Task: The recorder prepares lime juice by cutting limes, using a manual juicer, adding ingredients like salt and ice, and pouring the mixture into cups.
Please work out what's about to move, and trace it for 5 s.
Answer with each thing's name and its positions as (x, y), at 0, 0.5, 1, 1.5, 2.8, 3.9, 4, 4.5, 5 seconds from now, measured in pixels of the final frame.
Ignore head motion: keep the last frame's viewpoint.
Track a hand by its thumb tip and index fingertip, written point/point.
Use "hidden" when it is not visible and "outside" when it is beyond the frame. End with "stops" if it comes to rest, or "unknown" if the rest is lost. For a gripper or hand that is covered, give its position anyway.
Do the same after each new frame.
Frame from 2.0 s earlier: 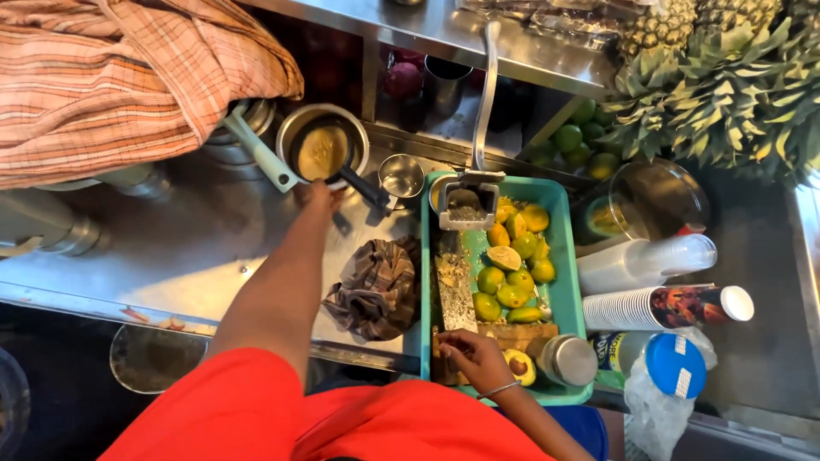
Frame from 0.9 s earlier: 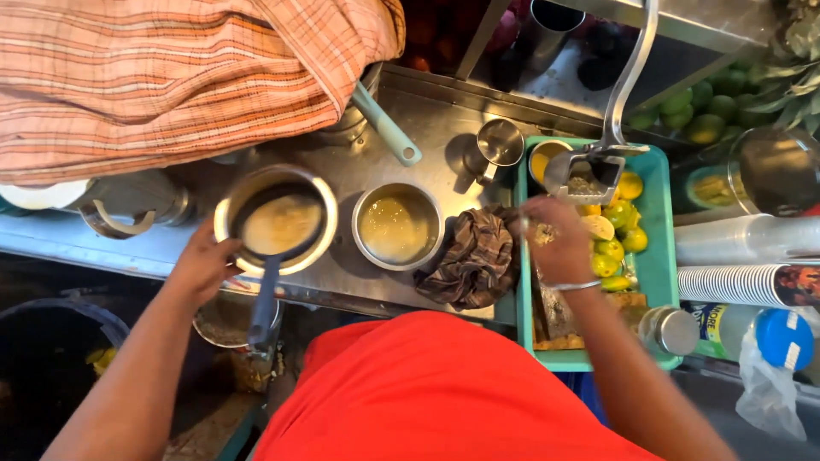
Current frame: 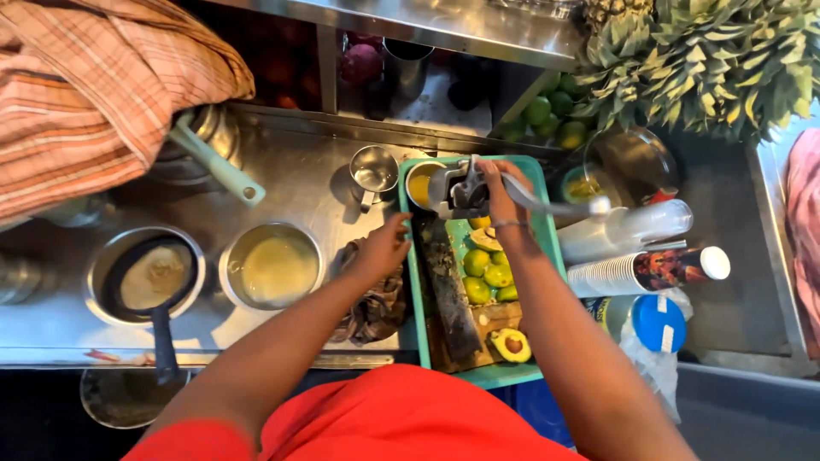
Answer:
strainer with dark handle: (152, 277) (152, 277) (152, 277) (152, 277) (151, 267) (155, 269) (179, 271) (302, 261) (294, 255)
round steel pot: (145, 275) (145, 275) (145, 275) (145, 275) (145, 275) (145, 275) (157, 278) (279, 269) (281, 274)
round steel pot: (272, 266) (272, 266) (272, 266) (272, 266) (272, 266) (290, 263) (300, 262) (317, 234) (288, 206)
metal lever citrus press: (466, 191) (509, 186) (492, 189) (491, 188) (451, 192) (439, 200) stops
small steel juice cup: (424, 184) (433, 179) (357, 241) (313, 243) (426, 187) stops
left hand: (406, 241)/(401, 213) (439, 206)/(430, 203) (368, 263)/(360, 267) (290, 266)/(313, 263) (214, 292)/(186, 283) (94, 353)/(98, 372) (128, 345)/(129, 365) (247, 323)/(239, 340) (232, 324)/(226, 342)
right hand: (485, 161)/(479, 168) (574, 189)/(559, 181) (561, 188)/(543, 180) (571, 192)/(548, 184) (467, 218)/(485, 205) (328, 272)/(332, 274) (338, 269)/(343, 263) (369, 239)/(379, 195) (350, 221)/(354, 165)

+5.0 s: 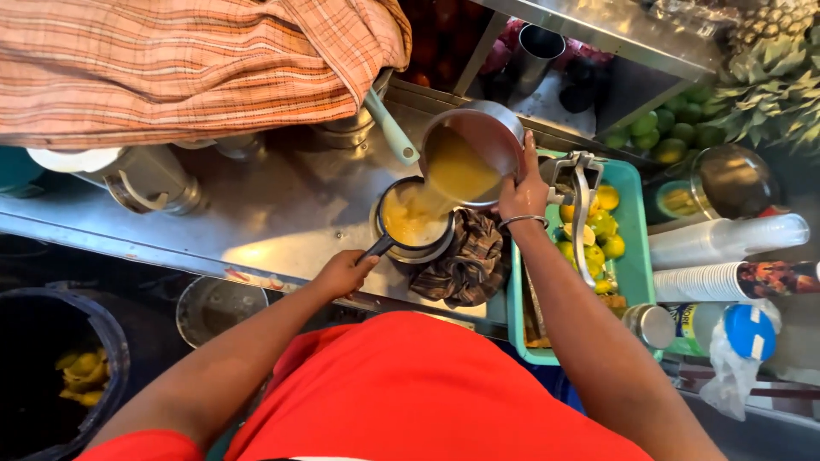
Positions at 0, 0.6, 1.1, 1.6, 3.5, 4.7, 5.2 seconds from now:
strainer with dark handle: (415, 214) (422, 216) (422, 218) (415, 231) (411, 230) (406, 223) (408, 214)
round steel pot: (473, 155) (478, 160) (496, 159) (431, 145) (423, 141) stops
left hand: (377, 258)/(366, 274) (382, 259)/(370, 275) (384, 261)/(371, 278) (385, 271)/(378, 288) outside (357, 210)/(374, 228) (359, 214)/(373, 232)
right hand: (511, 179)/(531, 129) (519, 181)/(545, 146) (531, 178)/(557, 143) (452, 173)/(452, 172) (451, 284)/(457, 274) (440, 280)/(445, 275) (440, 273)/(446, 268)

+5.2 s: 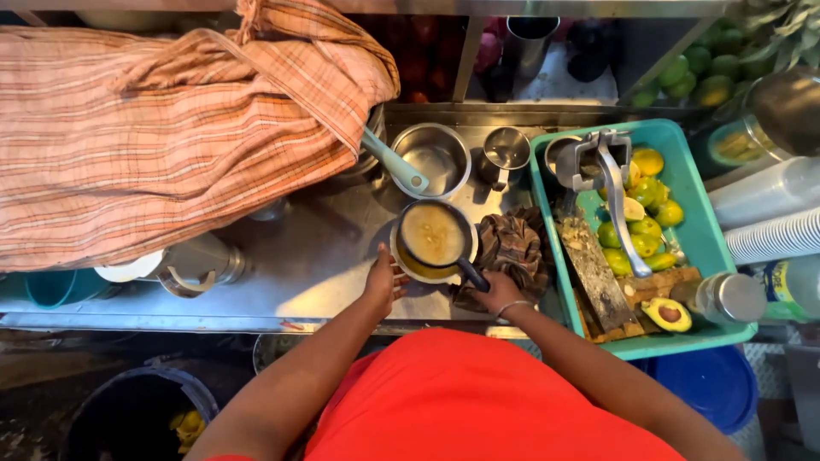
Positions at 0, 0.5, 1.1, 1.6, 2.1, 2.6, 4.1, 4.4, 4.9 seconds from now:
strainer with dark handle: (433, 234) (432, 240) (433, 231) (439, 229) (435, 232) (442, 191) hidden hidden hidden
left hand: (383, 249)/(402, 261) (377, 247)/(397, 257) (378, 246)/(393, 255) (377, 248)/(391, 257) (377, 246)/(388, 252) (370, 252)/(386, 259) outside outside outside
right hand: (477, 289)/(482, 282) (482, 289)/(484, 282) (479, 289)/(482, 282) (477, 288)/(481, 283) (481, 282)/(485, 277) (477, 250)/(483, 236) unknown

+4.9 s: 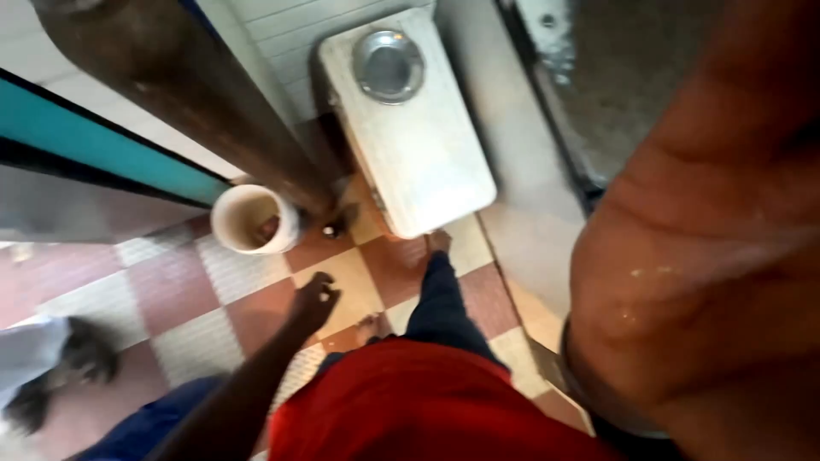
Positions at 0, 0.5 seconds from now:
left hand: (339, 293)/(331, 282) (393, 229)/(387, 221)
right hand: (737, 208)/(655, 90) (448, 77)/(449, 78)

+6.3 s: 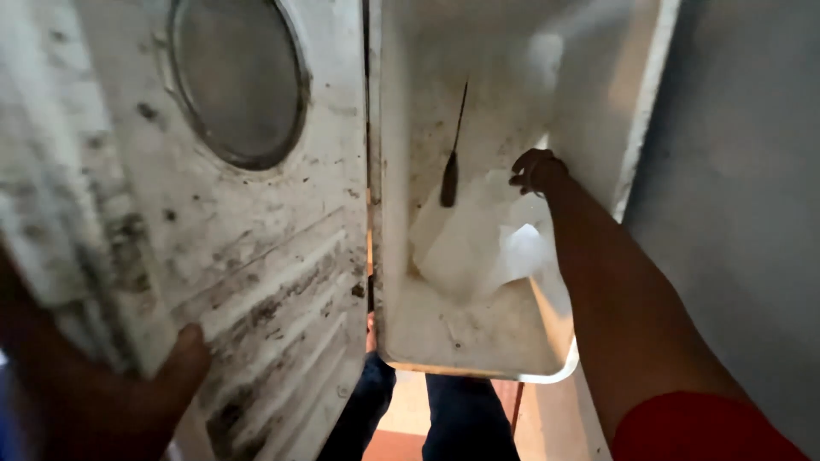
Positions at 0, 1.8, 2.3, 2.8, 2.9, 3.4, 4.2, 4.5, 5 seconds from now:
right hand: (509, 175)/(511, 172) outside unknown

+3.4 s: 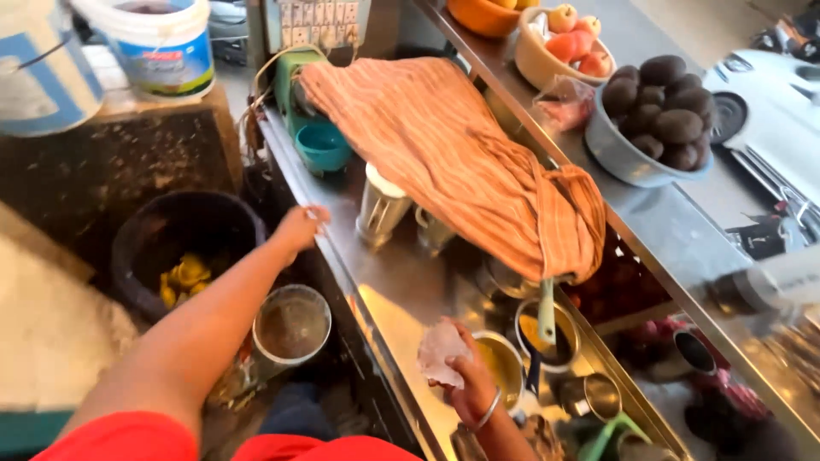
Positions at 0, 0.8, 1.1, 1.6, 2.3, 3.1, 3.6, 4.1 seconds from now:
chunk of ice: (443, 353) (394, 133) (358, 109) hidden hidden hidden hidden hidden
metal lever of green ice crusher: hidden (320, 75) (310, 44) (319, 69) (328, 81) (333, 82) (333, 91) (324, 62)
left hand: (327, 215)/(324, 214) (336, 130)/(355, 121) (314, 22)/(314, 22) (265, 86)/(273, 89) (297, 130)/(290, 140) (298, 139)/(279, 121) (298, 139)/(278, 119) (299, 156)/(291, 139)
right hand: (452, 362)/(447, 322) (401, 126)/(392, 130) (368, 89)/(355, 103) (337, 100)/(351, 109) (338, 100)/(348, 102) (339, 102)/(347, 98) (337, 111)/(347, 109) (320, 100)/(317, 86)

